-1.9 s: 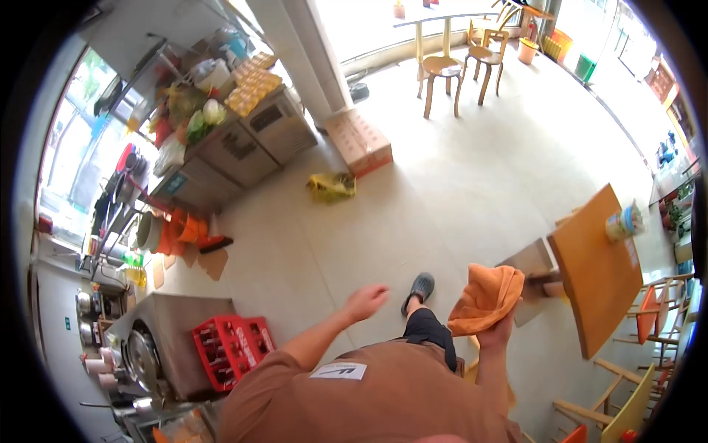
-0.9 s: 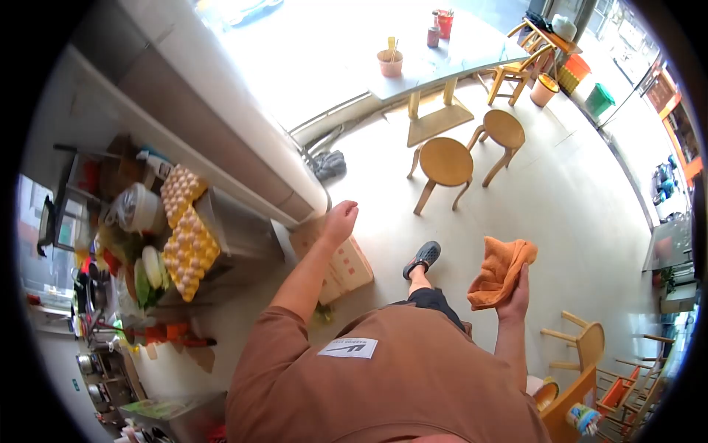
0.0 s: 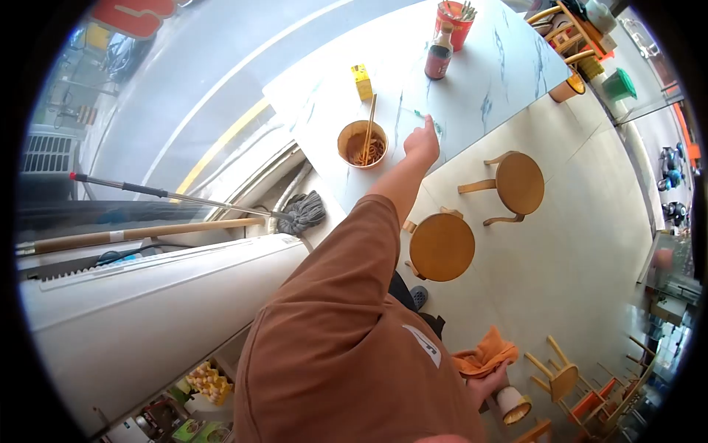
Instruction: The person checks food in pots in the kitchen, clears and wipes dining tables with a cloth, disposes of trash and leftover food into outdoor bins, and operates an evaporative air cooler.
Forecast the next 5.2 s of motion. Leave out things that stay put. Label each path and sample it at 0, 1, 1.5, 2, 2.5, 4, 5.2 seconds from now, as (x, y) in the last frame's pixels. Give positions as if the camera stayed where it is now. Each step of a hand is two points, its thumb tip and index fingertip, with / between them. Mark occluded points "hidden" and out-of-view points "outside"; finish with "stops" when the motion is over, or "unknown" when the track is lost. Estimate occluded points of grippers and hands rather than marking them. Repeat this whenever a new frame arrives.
orange cleaning cloth: (487, 354) (478, 270) (470, 264) (462, 240) (452, 172) (519, 306) (645, 312)
yellow drink carton: (362, 82) (362, 82) (339, 87) (344, 144) (348, 150) (424, 235) (650, 275)
paper noodle bowl: (363, 145) (363, 145) (363, 145) (363, 145) (365, 147) (451, 250) (653, 287)
pair of wooden chopsticks: (370, 127) (370, 127) (370, 127) (370, 127) (379, 130) (475, 221) (645, 300)
green and white wrapper: (427, 119) (337, 57) (311, 61) (313, 119) hidden hidden (660, 262)
left hand: (430, 139)/(426, 124) (342, 77)/(339, 65) (339, 90)/(326, 76) (341, 155)/(328, 120) (351, 161)/(350, 167) (442, 272)/(442, 260) (656, 278)/(654, 278)
right hand: (511, 359)/(503, 347) (505, 267)/(495, 258) (496, 260)/(487, 252) (485, 232)/(476, 224) (456, 166)/(456, 165) (527, 310)/(535, 298) (654, 302)/(648, 299)

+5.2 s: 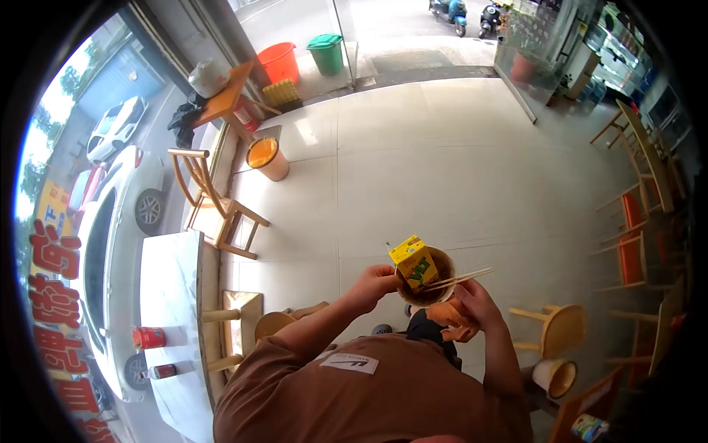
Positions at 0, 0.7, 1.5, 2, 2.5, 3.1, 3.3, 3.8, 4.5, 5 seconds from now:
orange cleaning cloth: (451, 319) (447, 82) (428, 13) (415, 0) outside outside outside outside (324, 9) (303, 18)
yellow drink carton: (414, 262) (413, 112) (406, 27) (405, 6) (379, 4) (364, 5) (368, 3) (351, 6) (303, 24) (274, 40)
paper noodle bowl: (427, 277) (427, 71) (417, 9) outside outside outside outside (349, 1) (315, 12) (294, 23)
pair of wooden chopsticks: (457, 279) (446, 70) (426, 11) outside outside outside outside outside (313, 10) (284, 17)
green and white wrapper: (388, 247) (392, 57) outside outside hidden hidden hidden hidden hidden (284, 13)
left hand: (400, 280)/(406, 276) (410, 68)/(408, 73) outside outside outside outside outside outside (309, 3)/(305, 5) (283, 14)/(283, 16)
right hand: (455, 286)/(450, 285) (441, 65)/(436, 76) (423, 6)/(421, 11) outside outside outside outside outside/(349, 0) (318, 9)/(319, 10) (296, 18)/(297, 20)

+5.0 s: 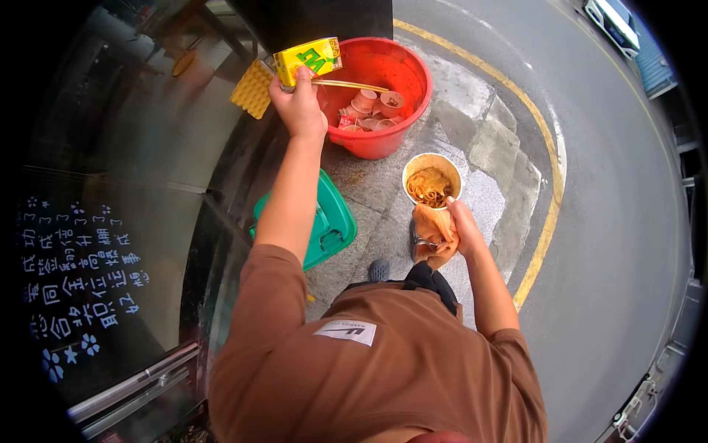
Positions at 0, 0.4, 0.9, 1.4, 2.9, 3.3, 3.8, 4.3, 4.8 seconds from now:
orange cleaning cloth: (434, 234) (456, 177) (453, 170) (449, 184) (337, 198) (346, 190) (411, 186) hidden hidden
yellow drink carton: (308, 61) (356, 116) (356, 116) (356, 116) (356, 116) (356, 116) hidden hidden hidden
paper noodle bowl: (431, 182) (435, 144) (429, 143) (426, 157) (303, 212) (318, 161) (342, 127) hidden hidden
pair of wooden chopsticks: (348, 85) (370, 101) hidden hidden hidden hidden hidden hidden hidden
green and white wrapper: (265, 66) (308, 100) (352, 89) hidden hidden hidden hidden hidden hidden
green bin lid: (321, 221) (321, 221) (321, 221) (321, 221) (270, 222) (274, 226) (306, 212) (306, 212) hidden
left hand: (304, 68)/(290, 66) (333, 97)/(319, 94) (359, 90)/(344, 84) (327, 207)/(323, 207) (270, 281)/(264, 271) (281, 277)/(272, 266) (339, 360)/(334, 351) (289, 398)/(287, 394) (213, 399)/(213, 396)
right hand: (449, 199)/(441, 200) (455, 148)/(446, 149) (450, 140)/(441, 144) (444, 155)/(437, 158) (317, 221)/(298, 196) (330, 160)/(329, 160) (390, 159)/(397, 167) (280, 343)/(290, 332) (222, 349)/(230, 340)

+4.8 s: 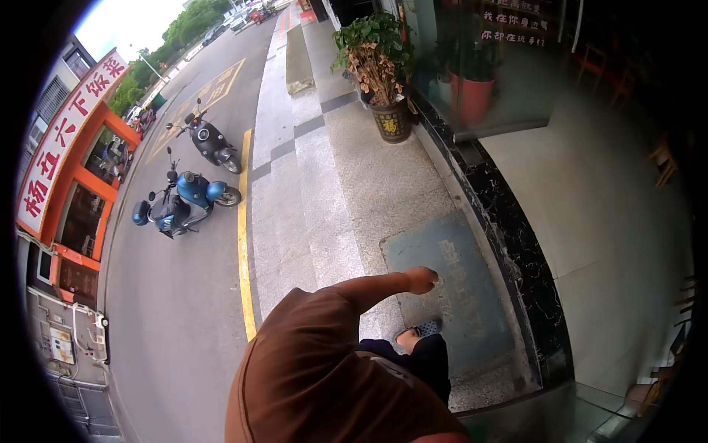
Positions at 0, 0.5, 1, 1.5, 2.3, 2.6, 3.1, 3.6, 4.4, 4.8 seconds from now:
orange cleaning cloth: hidden hidden (623, 229) hidden hidden hidden (662, 110) (666, 101) (669, 99) (663, 90)
left hand: (430, 285)/(433, 282) (403, 255)/(402, 256) (542, 91)/(540, 95) (573, 105)/(567, 106) (584, 62)/(583, 63) (601, 70)/(600, 71) (627, 69)/(626, 70) (633, 70)/(632, 72) (644, 64)/(643, 64) (646, 70)/(645, 71)
right hand: (464, 372)/(463, 378) (532, 280)/(531, 290) (611, 212)/(610, 227) (637, 175)/(636, 187) (644, 129)/(645, 134) (650, 125)/(650, 128) (664, 108)/(665, 114) (667, 99)/(668, 103) (668, 97)/(668, 100) (663, 89)/(662, 90)

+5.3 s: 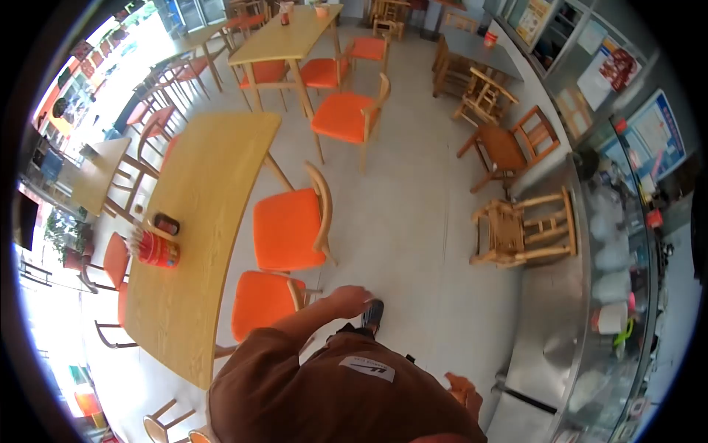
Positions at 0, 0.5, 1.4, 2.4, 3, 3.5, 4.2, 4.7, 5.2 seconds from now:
orange cleaning cloth: (460, 387) hidden hidden (434, 21) (393, 5) outside outside outside outside
wooden chair with orange seat: (368, 49) (368, 49) (368, 49) (366, 39) (352, 29) (347, 21) stops
left hand: (367, 305)/(368, 297) (368, 210)/(364, 212) (388, 45)/(385, 47) (393, 29)/(388, 32) (375, 21)/(372, 23) outside/(348, 1) outside outside outside
right hand: (469, 381)/(464, 378) (486, 240)/(482, 244) (475, 108)/(476, 112) (435, 18)/(436, 19) (393, 2)/(392, 3) outside outside stops

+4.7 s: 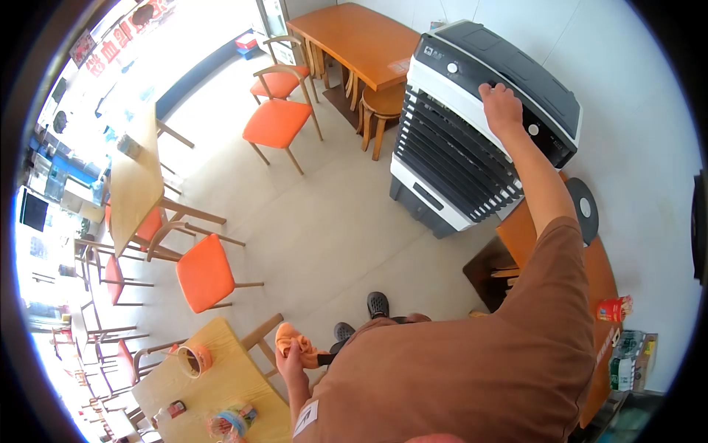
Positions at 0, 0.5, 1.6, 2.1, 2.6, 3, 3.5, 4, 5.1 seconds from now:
orange cleaning cloth: (295, 344) (293, 342) (303, 335) (304, 364) (271, 383) (257, 410) (235, 374) (231, 382) (209, 348)
black and white air cooler: (476, 133) (470, 127) (466, 138) (441, 169) (435, 221) (435, 221) (435, 221) hidden hidden
blue tub of wrapped chopsticks: (232, 422) (232, 422) (232, 422) (232, 422) (232, 422) (232, 422) (230, 427) (212, 423) (175, 433)
left hand: (294, 342)/(291, 337) (293, 338)/(290, 334) (306, 331)/(303, 327) (305, 361)/(299, 358) (268, 385)/(266, 376) (268, 440)/(264, 428) (244, 438)/(245, 433) (225, 433)/(224, 427) (202, 377)/(209, 376)
right hand: (492, 97)/(492, 88) (490, 93)/(490, 88) (560, 127)/(565, 122) (546, 131)/(552, 126) (338, 267)/(337, 256) (252, 408)/(242, 401) (234, 377)/(226, 365) (238, 376)/(231, 381) (219, 346)/(204, 343)

